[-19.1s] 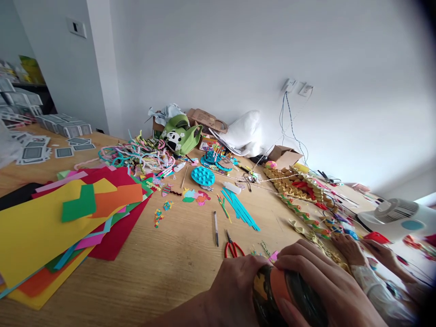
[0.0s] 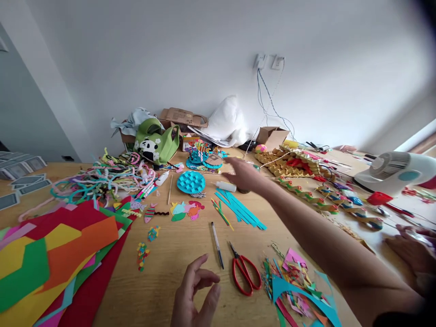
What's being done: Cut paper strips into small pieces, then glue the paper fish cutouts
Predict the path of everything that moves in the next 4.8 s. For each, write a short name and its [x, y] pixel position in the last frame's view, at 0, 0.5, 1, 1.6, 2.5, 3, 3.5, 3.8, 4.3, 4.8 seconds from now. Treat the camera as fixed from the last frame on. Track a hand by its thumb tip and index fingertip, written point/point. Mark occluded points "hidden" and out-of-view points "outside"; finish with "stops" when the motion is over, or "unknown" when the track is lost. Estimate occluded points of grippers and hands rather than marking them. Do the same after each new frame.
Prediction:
orange paper fish: [193, 212] [193, 212] [193, 212] [193, 212] [193, 212] [192, 230] [192, 256] [193, 257] [185, 266] [182, 284]
yellow paper fish: [174, 207] [174, 207] [174, 207] [174, 207] [174, 207] [173, 211] [173, 235] stops
light blue paper fish: [180, 209] [180, 209] [180, 209] [180, 209] [180, 209] [178, 226] [175, 250] [175, 250] [170, 255] [170, 253]
green paper fish: [178, 217] [178, 217] [178, 217] [178, 217] [178, 217] [179, 221] [183, 234] [184, 235] [182, 239] [182, 239]
crimson paper fish: [197, 205] [197, 205] [197, 205] [197, 205] [197, 205] [197, 217] [197, 232] [198, 243] [194, 254] [195, 255]
light pink paper fish: hidden hidden hidden hidden hidden hidden [183, 251] [184, 252] [177, 260] [179, 260]
left hand: [213, 281]/[206, 258] [219, 284]/[213, 264] [180, 284]/[180, 264] [150, 248]/[152, 240] [147, 249]/[152, 241] [145, 248]/[150, 240] [151, 251]/[156, 240] [176, 271]/[181, 252] [175, 270]/[178, 256] [175, 272]/[181, 256]

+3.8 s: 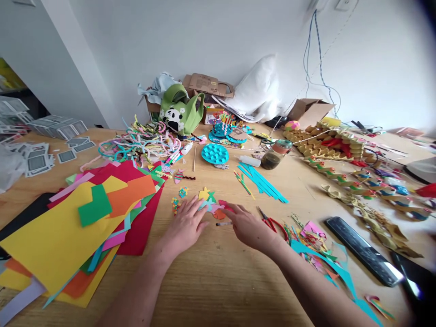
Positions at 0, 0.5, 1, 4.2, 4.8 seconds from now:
clear pen with black tip: [223, 223] [223, 223] [223, 223] [366, 204] [242, 221]
orange paper fish: [219, 214] [214, 219] [212, 231] [219, 245] [219, 245]
crimson paper fish: [223, 204] [221, 212] [222, 213] [237, 226] [224, 213]
left hand: [206, 221]/[210, 209] [205, 221]/[207, 212] [205, 222]/[209, 212] [196, 236]/[203, 207] [196, 236]/[214, 234]
right hand: [237, 222]/[219, 210] [235, 238]/[215, 228] [228, 247]/[208, 235] [308, 191]/[283, 175] [234, 213]/[226, 213]

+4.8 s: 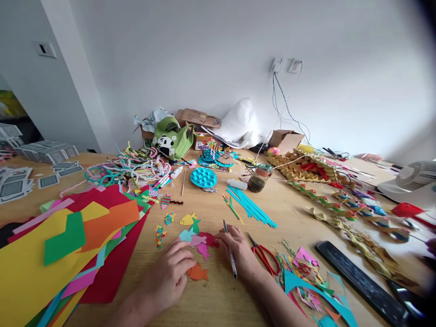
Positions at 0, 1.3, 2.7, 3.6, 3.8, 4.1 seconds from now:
clear pen with black tip: [230, 249] [224, 245] [213, 264] [229, 256] [232, 256] [227, 282]
crimson paper fish: [209, 239] [210, 223] stops
light pink paper fish: [197, 241] [197, 241] [194, 247] [200, 252] stops
magenta paper fish: [203, 250] [203, 250] hidden [211, 246] [214, 241] [215, 242]
left hand: [179, 269]/[199, 266] [181, 275]/[201, 270] [177, 263]/[192, 244] [180, 264]/[196, 251] [180, 263]/[196, 250] [181, 265]/[198, 254]
right hand: [220, 239]/[213, 240] [220, 241]/[211, 234] [202, 265]/[192, 251] [218, 249]/[214, 251] [218, 250]/[214, 253] [210, 285]/[204, 287]

